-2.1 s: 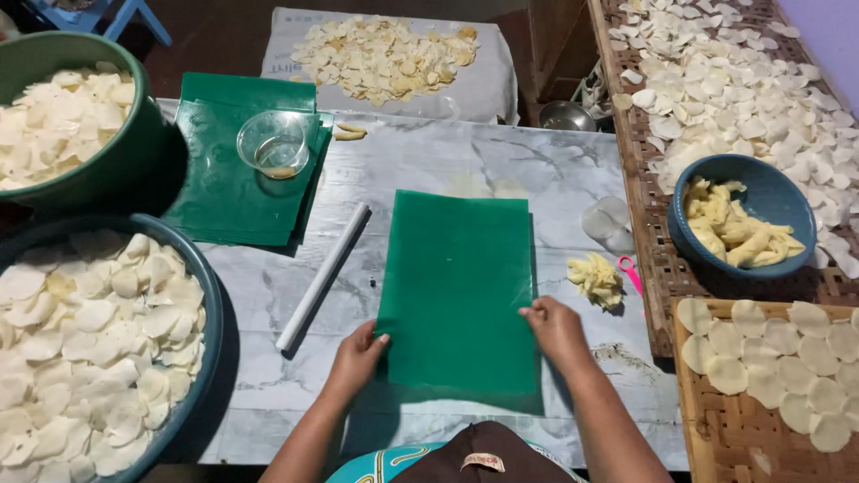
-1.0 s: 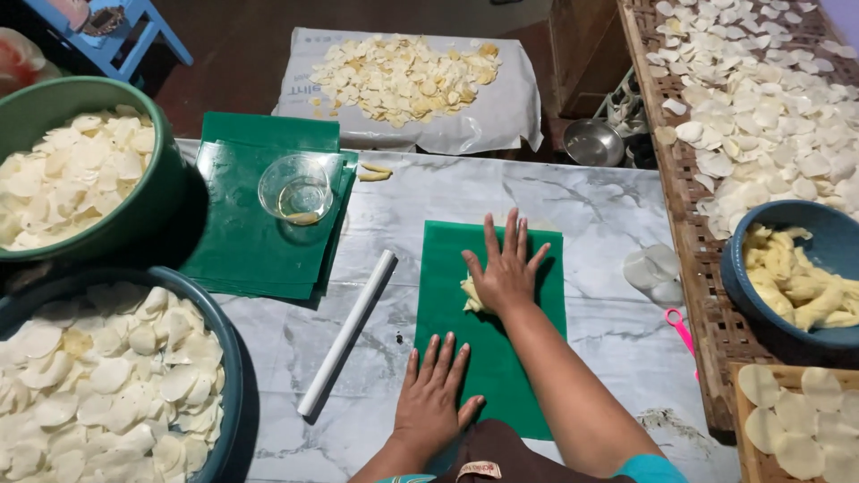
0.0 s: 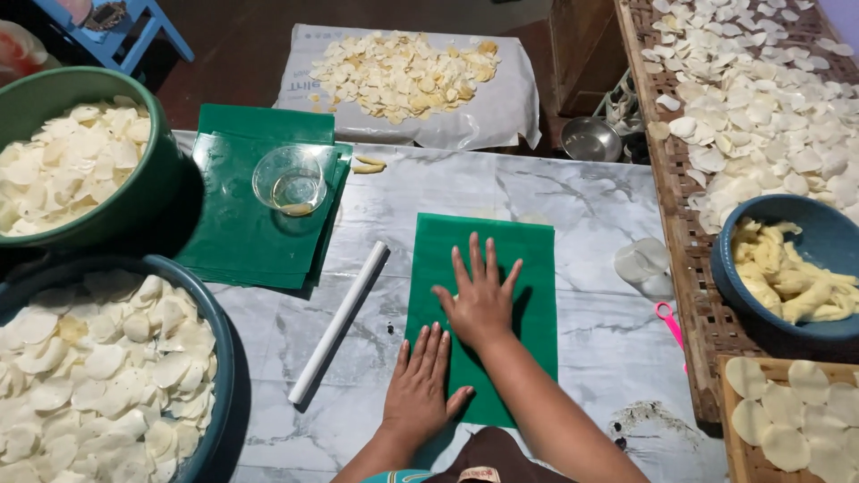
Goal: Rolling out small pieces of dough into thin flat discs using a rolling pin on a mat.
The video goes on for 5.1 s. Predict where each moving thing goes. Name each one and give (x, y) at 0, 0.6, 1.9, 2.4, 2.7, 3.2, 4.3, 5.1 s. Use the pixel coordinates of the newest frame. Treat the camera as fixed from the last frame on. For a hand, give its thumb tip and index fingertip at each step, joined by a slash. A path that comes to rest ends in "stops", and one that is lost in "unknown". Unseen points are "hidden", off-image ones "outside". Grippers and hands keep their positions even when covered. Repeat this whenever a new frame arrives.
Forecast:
piece of yellow dough: (471, 319) (455, 296) (498, 316) (495, 320) (493, 323) (485, 311) stops
white rolling pin: (337, 322) (337, 322) (590, 281) (559, 304) (564, 300) (491, 310) (490, 319) (480, 322)
left hand: (471, 387)/(447, 333) (473, 390)/(449, 336) (500, 353)/(512, 301) (516, 305)/(505, 267) (499, 294)/(477, 255) (456, 288)/(448, 258) (452, 298)/(446, 257) (439, 299)/(435, 258)
right hand: (434, 286)/(453, 247) (449, 266)/(468, 234) (572, 326)/(579, 321) (540, 342)/(541, 341) (557, 335)/(569, 315) (512, 297)/(529, 313) (520, 308)/(537, 279) (517, 311)/(525, 319)

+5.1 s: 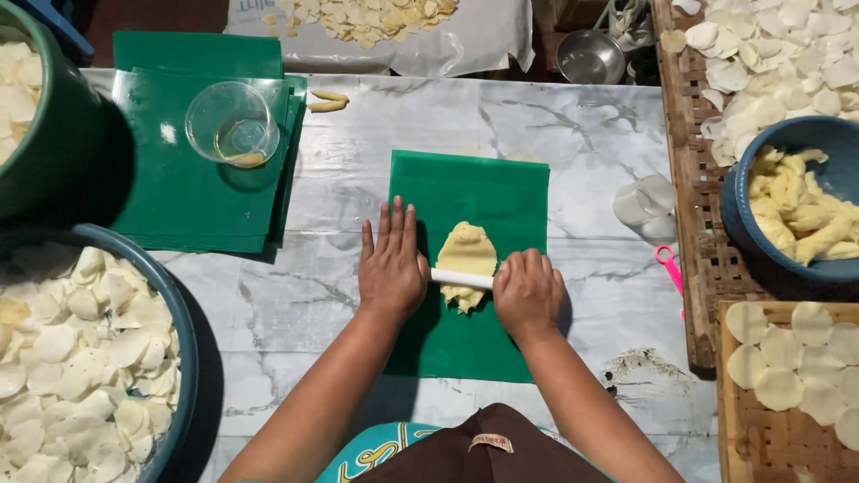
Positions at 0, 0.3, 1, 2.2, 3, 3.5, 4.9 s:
white rolling pin: (460, 278) (460, 281) (461, 277) (469, 250) (466, 259) (463, 249) (461, 279)
left hand: (418, 254)/(412, 209) (417, 263)/(408, 221) (420, 248)/(414, 207) (417, 254)/(429, 237) (427, 252)/(416, 214) (433, 228)/(412, 196) (425, 251)/(413, 219)
right hand: (502, 264)/(511, 272) (498, 273)/(513, 243) (500, 256)/(510, 269) (523, 262)/(506, 234) (494, 263)/(514, 229) (490, 233)/(504, 198) (481, 285)/(490, 250)

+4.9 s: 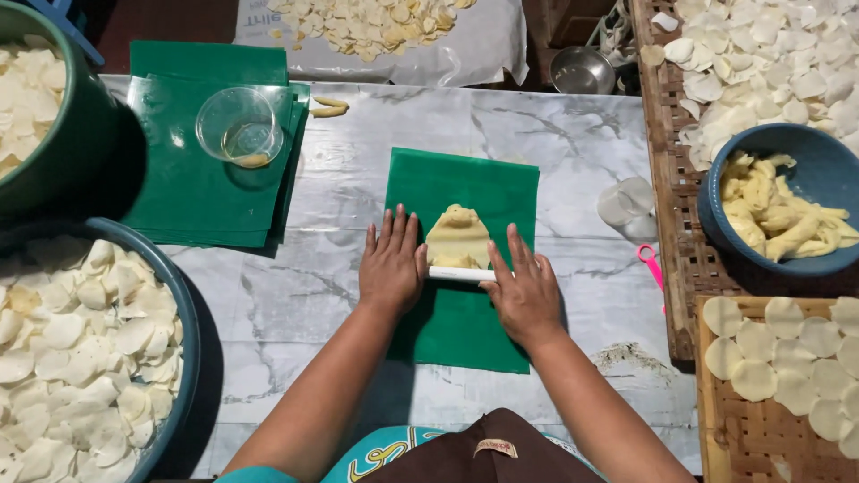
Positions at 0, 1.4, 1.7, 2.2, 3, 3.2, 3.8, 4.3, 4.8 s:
white rolling pin: (460, 274) (461, 260) (455, 271) (454, 281) (457, 297) (458, 306) (466, 252) (459, 281) (464, 279)
left hand: (426, 247)/(415, 217) (423, 225)/(409, 189) (417, 258)/(407, 220) (425, 249)/(413, 213) (418, 299)/(409, 262) (407, 314)/(417, 291) (430, 203)/(410, 175) (422, 273)/(411, 237) (424, 231)/(407, 199)
right hand: (480, 279)/(489, 245) (489, 215)/(509, 197) (490, 267)/(507, 237) (493, 264)/(507, 276) (495, 302)/(504, 266) (509, 317)/(497, 292) (496, 210)/(520, 179) (497, 274)/(513, 242) (499, 232)/(515, 203)

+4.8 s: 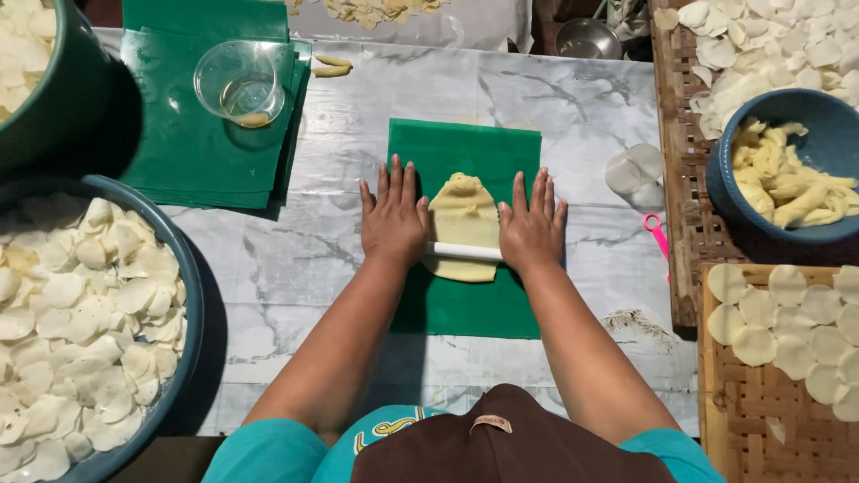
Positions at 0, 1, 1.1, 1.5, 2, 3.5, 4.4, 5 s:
white rolling pin: (464, 251) (467, 282) (471, 279) (471, 236) (466, 233) (462, 221) (463, 241) (464, 261)
left hand: (426, 200)/(410, 167) (413, 285)/(419, 260) (425, 281)/(420, 249) (429, 201)/(418, 165) (429, 209)/(414, 172) (424, 213)/(418, 177) (421, 221)/(415, 180) (419, 222)/(410, 182)
right hand: (502, 205)/(519, 177) (504, 302)/(521, 266) (504, 294)/(527, 261) (513, 205)/(528, 171) (496, 220)/(515, 187) (497, 208)/(517, 182) (507, 228)/(523, 197) (510, 237)/(525, 204)

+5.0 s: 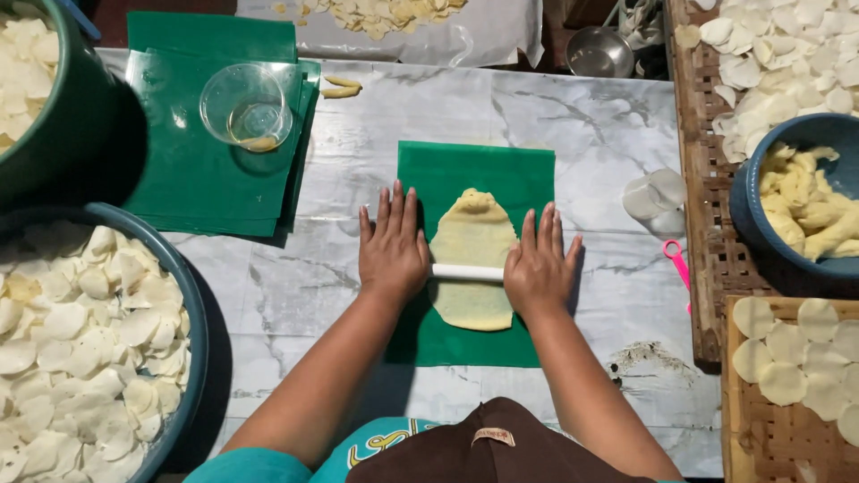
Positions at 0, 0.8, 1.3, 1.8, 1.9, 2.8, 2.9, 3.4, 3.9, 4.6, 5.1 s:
white rolling pin: (468, 272) (466, 301) (469, 329) (468, 319) (468, 313) (469, 263) (466, 257) (466, 227) (469, 203) (472, 201) (467, 209)
left hand: (423, 233)/(413, 193) (424, 271)/(415, 232) (412, 331)/(419, 320) (415, 315)/(426, 301) (428, 328)/(436, 294) (428, 263)/(410, 222) (428, 246)/(408, 208) (441, 208)/(426, 178) (441, 192)/(431, 158) (438, 167)/(427, 134) (432, 211)/(444, 197)
right hand: (515, 247)/(530, 213) (512, 279)/(515, 245) (531, 329)/(532, 289) (509, 313)/(521, 275) (505, 308)/(519, 272) (503, 267)/(526, 230) (501, 249)/(522, 215) (495, 208)/(514, 189) (502, 195)/(523, 166) (506, 173)/(524, 144) (507, 228)/(506, 199)

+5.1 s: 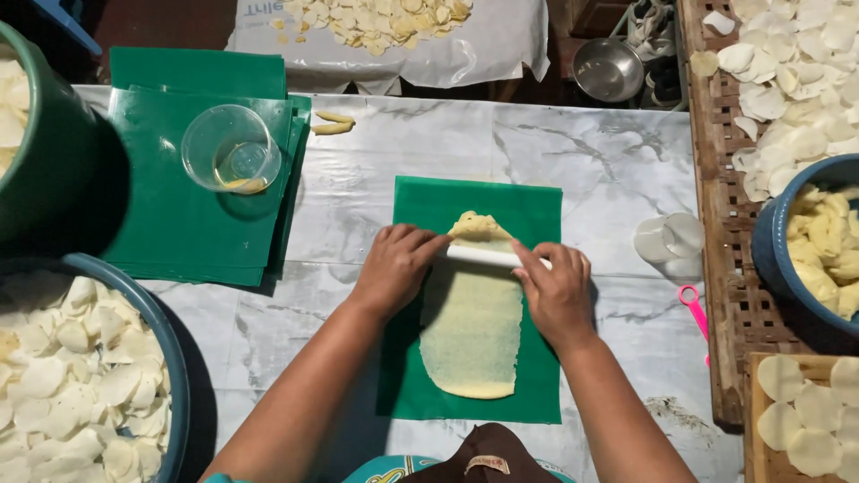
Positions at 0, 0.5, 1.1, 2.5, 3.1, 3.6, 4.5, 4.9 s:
white rolling pin: (472, 255) (479, 221) (479, 227) (486, 214) (476, 269) (480, 233) (478, 238) (474, 197)
left hand: (436, 257)/(448, 242) (443, 202)/(431, 171) (444, 195)/(429, 159) (452, 169)/(438, 136) (440, 282)/(430, 239) (446, 202)/(427, 169) (439, 238)/(432, 196) (444, 150)/(430, 114)
right hand: (514, 274)/(513, 245) (513, 200)/(542, 175) (510, 200)/(536, 171) (512, 169)/(531, 138) (514, 288)/(528, 252) (513, 212)/(537, 179) (494, 251)/(517, 208) (490, 162)/(514, 120)

